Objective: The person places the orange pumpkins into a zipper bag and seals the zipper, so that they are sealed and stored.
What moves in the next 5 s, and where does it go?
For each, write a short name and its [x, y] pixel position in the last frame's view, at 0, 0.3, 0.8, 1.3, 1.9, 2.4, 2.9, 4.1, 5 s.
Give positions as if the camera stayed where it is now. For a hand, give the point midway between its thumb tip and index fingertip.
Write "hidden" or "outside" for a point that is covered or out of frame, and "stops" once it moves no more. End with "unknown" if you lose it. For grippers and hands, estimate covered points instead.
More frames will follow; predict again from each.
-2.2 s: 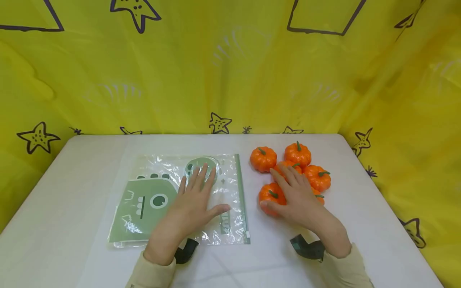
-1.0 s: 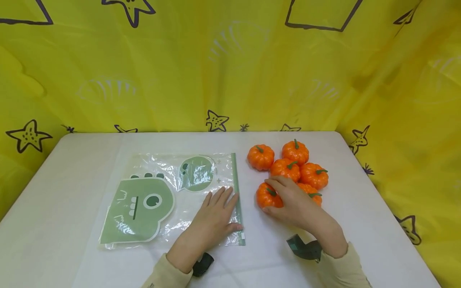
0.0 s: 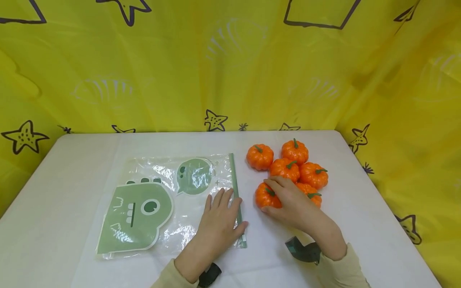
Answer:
clear zipper bag with green dinosaur print: [172, 204] [173, 204] [172, 201] [171, 201] [176, 199] [177, 199] [182, 206] [184, 204] [182, 208]
small orange pumpkin: [269, 197] [268, 196] [265, 197] [261, 197] [254, 196] stops
left hand: [247, 213] [245, 209] [236, 210] [235, 209] [234, 209] [233, 207] [248, 213] [244, 198] [248, 206]
right hand: [268, 196] [267, 196] [266, 197] [262, 198] [255, 196] stops

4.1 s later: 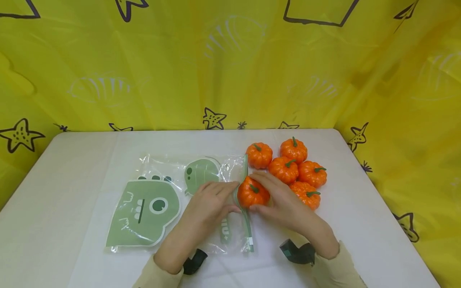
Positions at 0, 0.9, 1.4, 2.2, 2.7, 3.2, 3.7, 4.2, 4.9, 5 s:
small orange pumpkin: [253, 193] [251, 195] [252, 196] [254, 187] [250, 188] [248, 194] [245, 189] [244, 189] [236, 188] [235, 188]
left hand: [243, 197] [248, 205] [245, 198] [245, 203] [246, 204] [243, 198] [246, 198] [248, 203] stops

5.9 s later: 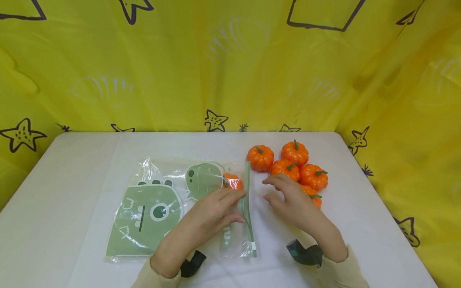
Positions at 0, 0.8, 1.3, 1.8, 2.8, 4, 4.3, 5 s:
small orange pumpkin: [306, 198] [303, 199] [302, 198] [290, 200] [269, 194] [253, 192] [253, 192] [246, 190]
right hand: [268, 191] [294, 193] [296, 198] [291, 200] [270, 194] [256, 193] stops

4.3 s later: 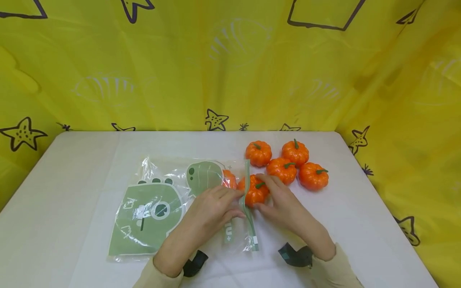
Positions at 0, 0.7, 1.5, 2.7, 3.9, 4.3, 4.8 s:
small orange pumpkin: [254, 190] [247, 189] [241, 188] [224, 183] stops
right hand: [259, 191] [257, 194] [258, 203] [248, 201] [282, 175] [285, 175] [280, 177]

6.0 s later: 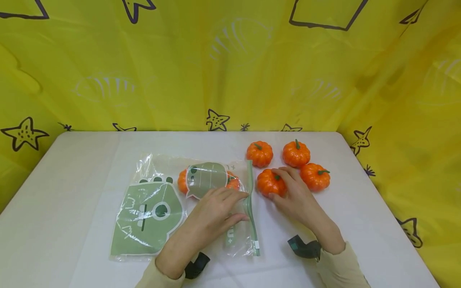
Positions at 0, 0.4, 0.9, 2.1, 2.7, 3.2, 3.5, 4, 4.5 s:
small orange pumpkin: [272, 183] [268, 186] [262, 188] [246, 188] [242, 188] [237, 185] [234, 183] [235, 183] [228, 184]
right hand: [274, 185] [269, 187] [264, 190] [257, 190] [258, 202] [254, 199] [255, 199] [253, 200] [251, 203]

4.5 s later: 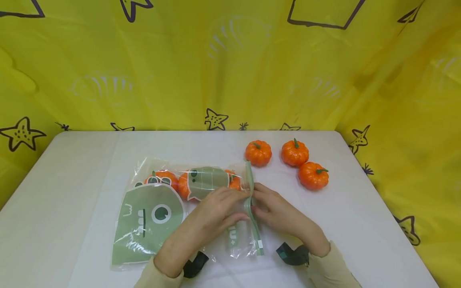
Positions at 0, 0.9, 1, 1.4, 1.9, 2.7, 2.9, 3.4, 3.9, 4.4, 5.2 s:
small orange pumpkin: [313, 175] [313, 175] [313, 175] [312, 173] [311, 176] [300, 180] [298, 181] [292, 182] [289, 182] [282, 182] [259, 200]
left hand: [253, 207] [247, 204] [248, 204] [248, 204] [247, 205] [244, 201] stops
right hand: [250, 202] [289, 177] [294, 175] [308, 172] [313, 175] [301, 180] [300, 180] [294, 181] [290, 180] [283, 183] [260, 201]

